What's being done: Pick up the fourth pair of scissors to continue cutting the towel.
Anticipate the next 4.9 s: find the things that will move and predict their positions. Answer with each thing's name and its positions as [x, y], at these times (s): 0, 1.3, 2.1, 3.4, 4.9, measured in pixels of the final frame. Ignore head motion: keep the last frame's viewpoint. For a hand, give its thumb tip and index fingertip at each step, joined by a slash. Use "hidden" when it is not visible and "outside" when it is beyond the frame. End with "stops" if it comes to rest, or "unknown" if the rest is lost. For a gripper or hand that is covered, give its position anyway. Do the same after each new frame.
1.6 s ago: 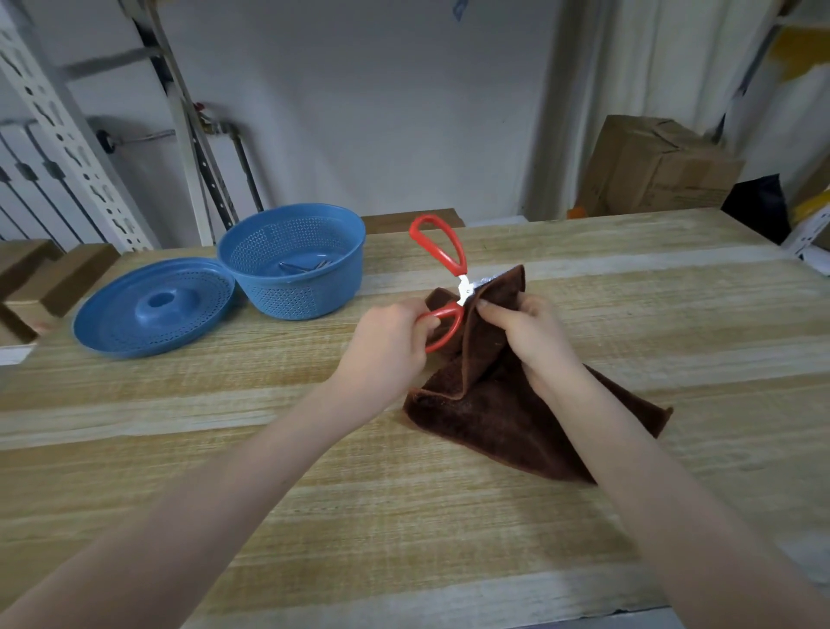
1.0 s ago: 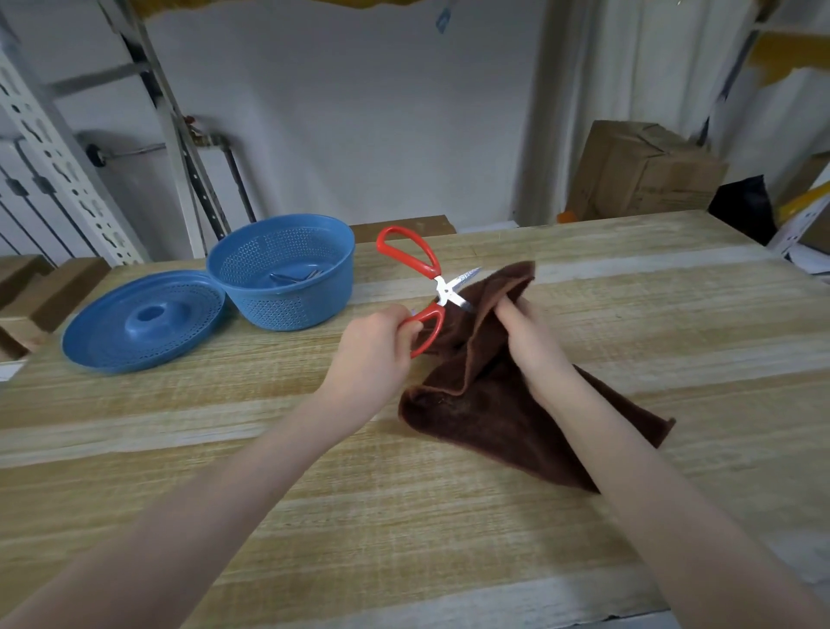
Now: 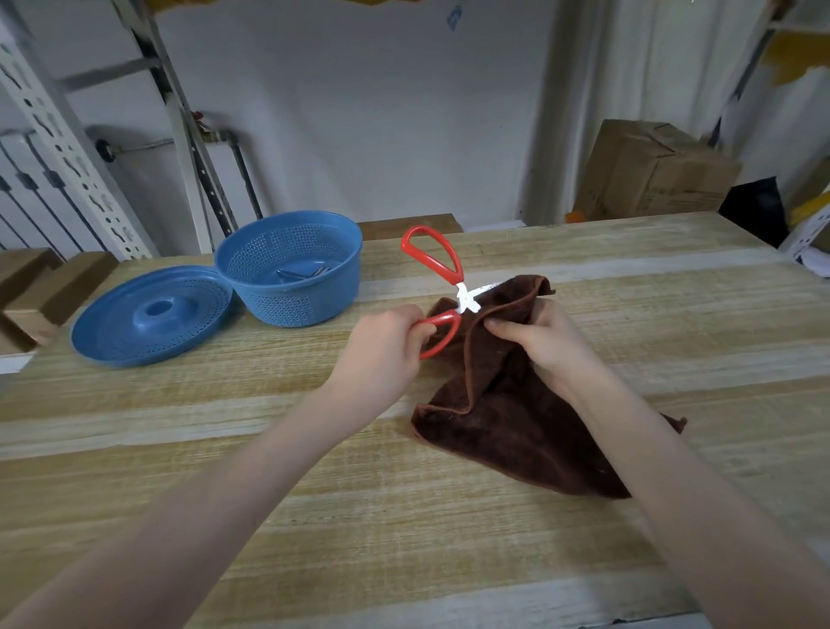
red-handled scissors: [462, 292] [461, 294] [453, 282] [438, 288] [457, 299]
brown towel: [514, 402] [518, 402] [506, 396] [529, 390] [519, 417]
right hand: [479, 324]/[476, 310] [488, 310]/[485, 315] [459, 297]/[460, 306] [536, 295]/[525, 298] [483, 325]/[495, 336]

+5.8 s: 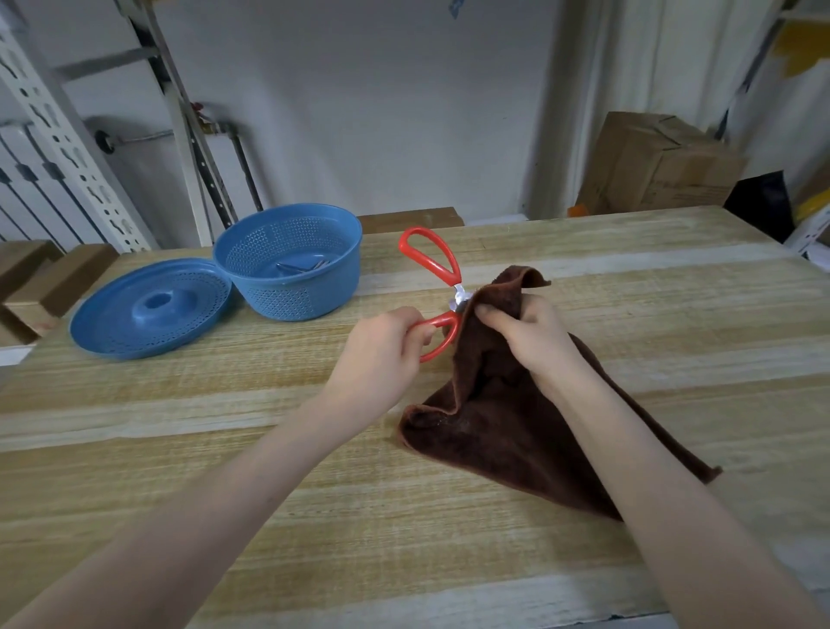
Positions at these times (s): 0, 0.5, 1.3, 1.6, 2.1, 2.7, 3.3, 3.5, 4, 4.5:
red-handled scissors: [458, 289] [463, 278] [450, 278] [454, 285] [464, 280] [436, 283] [432, 279] [446, 285] [454, 301] [440, 285]
brown towel: [516, 405] [489, 409] [466, 415] [483, 420] [496, 420] [581, 380] [524, 393] [532, 391] [529, 400] [514, 401]
left hand: [427, 321]/[426, 342] [435, 315]/[433, 330] [415, 313]/[415, 334] [414, 316]/[419, 338] [425, 307]/[428, 330] [394, 307]/[394, 324] [414, 329]/[408, 339] [423, 332]/[411, 347] [429, 341]/[415, 359] [427, 337]/[420, 357]
right hand: [473, 302]/[465, 305] [464, 299]/[454, 297] [455, 296]/[449, 301] [462, 308]/[453, 310] [495, 310]/[490, 321] [569, 243]/[573, 218] [441, 306]/[446, 300] [454, 307]/[448, 299] [456, 321]/[456, 310] [455, 301]/[459, 285]

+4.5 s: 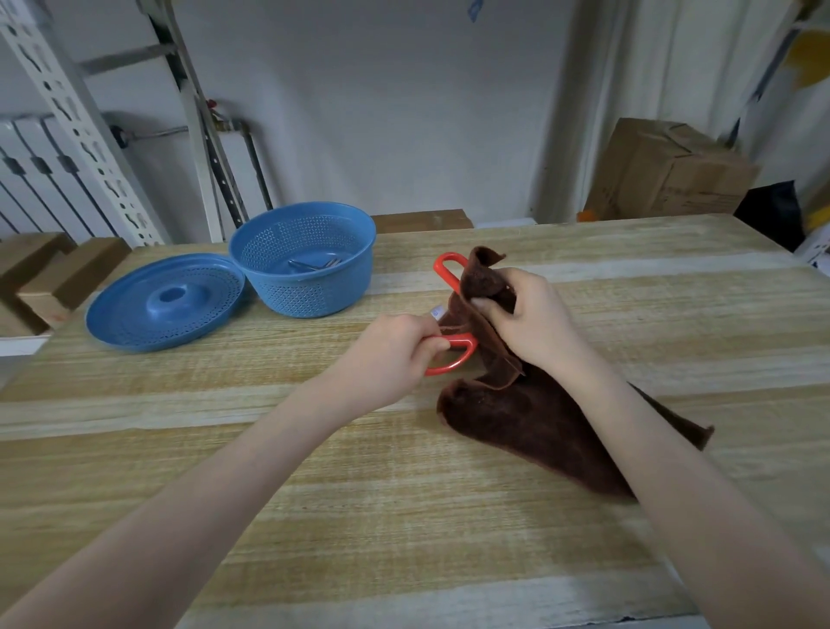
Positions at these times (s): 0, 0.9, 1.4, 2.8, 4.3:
red-handled scissors: [455, 285] [458, 291] [450, 296] [441, 296] [425, 296]
brown towel: [525, 402] [529, 398] [543, 364] [524, 381] [490, 399]
left hand: [441, 337]/[434, 356] [450, 347]/[444, 276] [436, 327]/[411, 246] [430, 321]/[403, 262] [420, 327]/[393, 281]
right hand: [469, 301]/[473, 285] [475, 301]/[476, 274] [556, 299]/[565, 284] [549, 299]/[545, 309] [500, 312]/[476, 314]

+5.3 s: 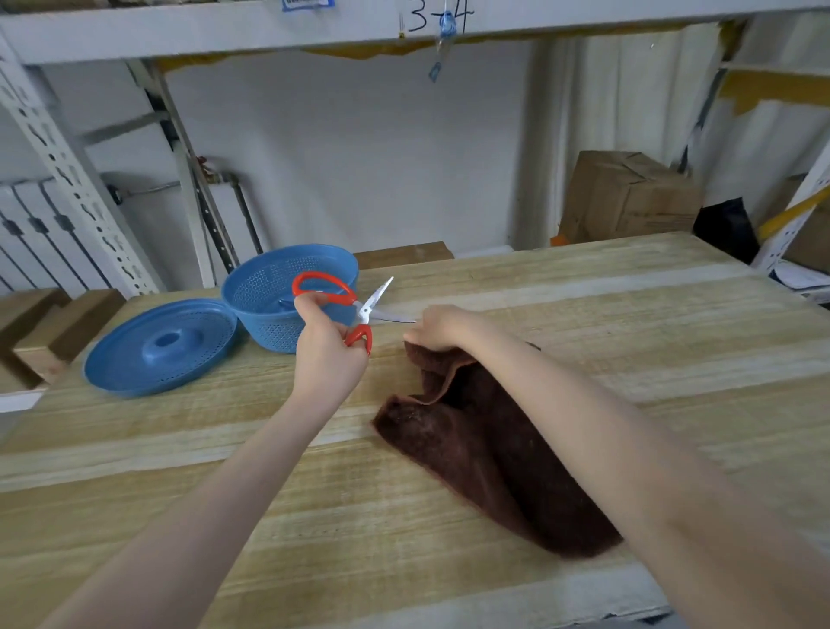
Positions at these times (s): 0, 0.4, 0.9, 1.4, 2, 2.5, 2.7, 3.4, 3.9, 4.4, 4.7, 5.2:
red-handled scissors: [361, 310] [348, 280] [386, 296] [404, 303] [427, 313] [435, 300] [437, 299] [425, 318] [416, 319] [411, 313] [420, 301] [414, 305]
brown towel: [480, 441] [438, 319] [428, 361] [447, 350] [449, 369] [437, 371] [435, 369] [446, 373] [442, 368] [441, 363] [426, 366] [424, 363]
left hand: [363, 323]/[334, 299] [345, 300]/[319, 271] [386, 316]/[359, 288] [394, 335]/[384, 284] [408, 348]/[403, 286] [409, 356]/[415, 289] [407, 357]/[412, 290] [404, 360]/[411, 303] [402, 358]/[409, 305] [394, 349]/[393, 295] [404, 352]/[402, 296] [385, 357]/[395, 298]
right hand: [406, 334]/[430, 337] [465, 222]/[469, 225] [439, 319]/[442, 320] [463, 315]/[444, 316] [431, 324]/[418, 331] [436, 319]/[424, 322] [436, 320]/[424, 327] [438, 316]/[430, 330] [430, 316]/[425, 326] [445, 301]/[429, 322] [420, 328]/[415, 333] [409, 323]/[410, 332]

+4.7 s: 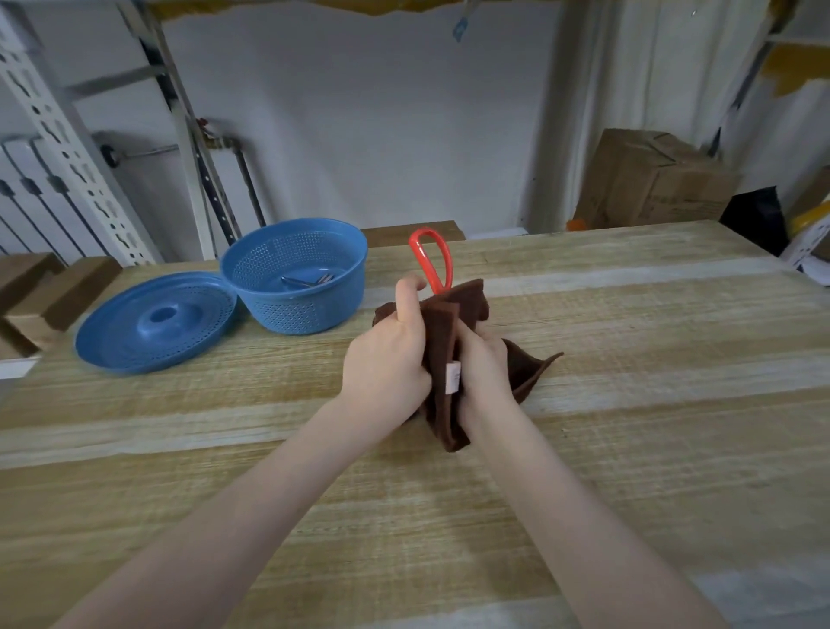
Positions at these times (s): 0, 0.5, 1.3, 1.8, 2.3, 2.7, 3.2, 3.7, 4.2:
red-handled scissors: [438, 288] [431, 292] [432, 294] [437, 294] [440, 299] [426, 303] [431, 295] [425, 283] [427, 287]
brown towel: [441, 359] [439, 356] [436, 358] [439, 353] [446, 353] [472, 356] [442, 347] [429, 347] [443, 359]
left hand: [417, 343]/[418, 282] [397, 347]/[410, 283] [404, 343]/[414, 294] [409, 342]/[417, 296] [416, 340]/[422, 295] [409, 335]/[401, 286] [411, 343]/[415, 296] [397, 337]/[405, 287] [393, 335]/[394, 283]
right hand: [436, 317]/[430, 323] [425, 311]/[426, 322] [423, 312]/[427, 323] [426, 307]/[436, 319] [440, 301]/[441, 325] [483, 314]/[463, 325] [430, 302]/[425, 320] [416, 305]/[422, 318] [423, 318]/[423, 327]

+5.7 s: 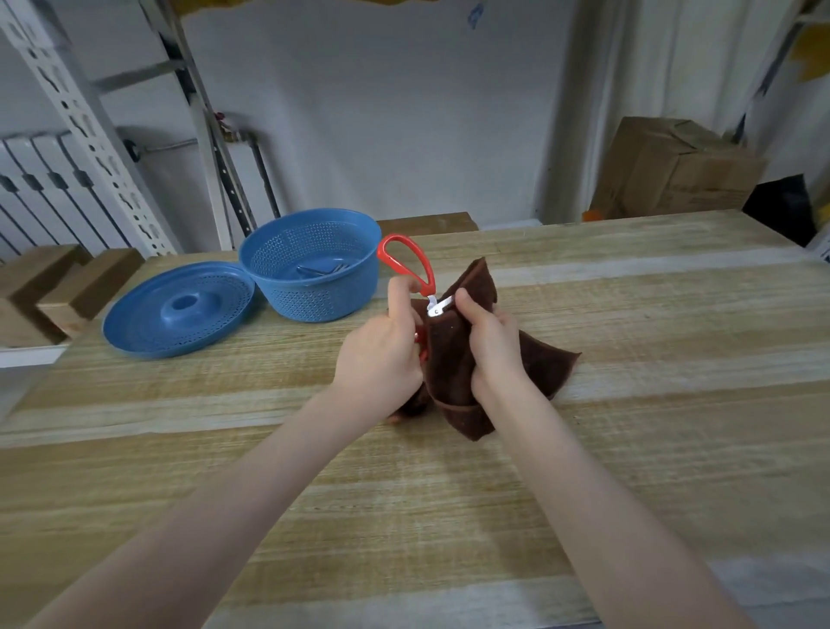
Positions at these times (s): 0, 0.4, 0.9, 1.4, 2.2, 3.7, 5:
red-handled scissors: [431, 302] [434, 303] [426, 302] [427, 298] [407, 299] [429, 307] [430, 313]
left hand: [424, 337]/[421, 287] [413, 337]/[424, 290] [410, 341]/[417, 294] [400, 343]/[415, 290] [398, 333]/[401, 284] [417, 342]/[429, 290] [418, 341]/[428, 289]
right hand: [452, 294]/[440, 304] [449, 294]/[441, 301] [449, 290]/[447, 300] [432, 311]/[422, 311] [486, 296]/[467, 300] [455, 301]/[448, 306] [459, 294]/[447, 301]

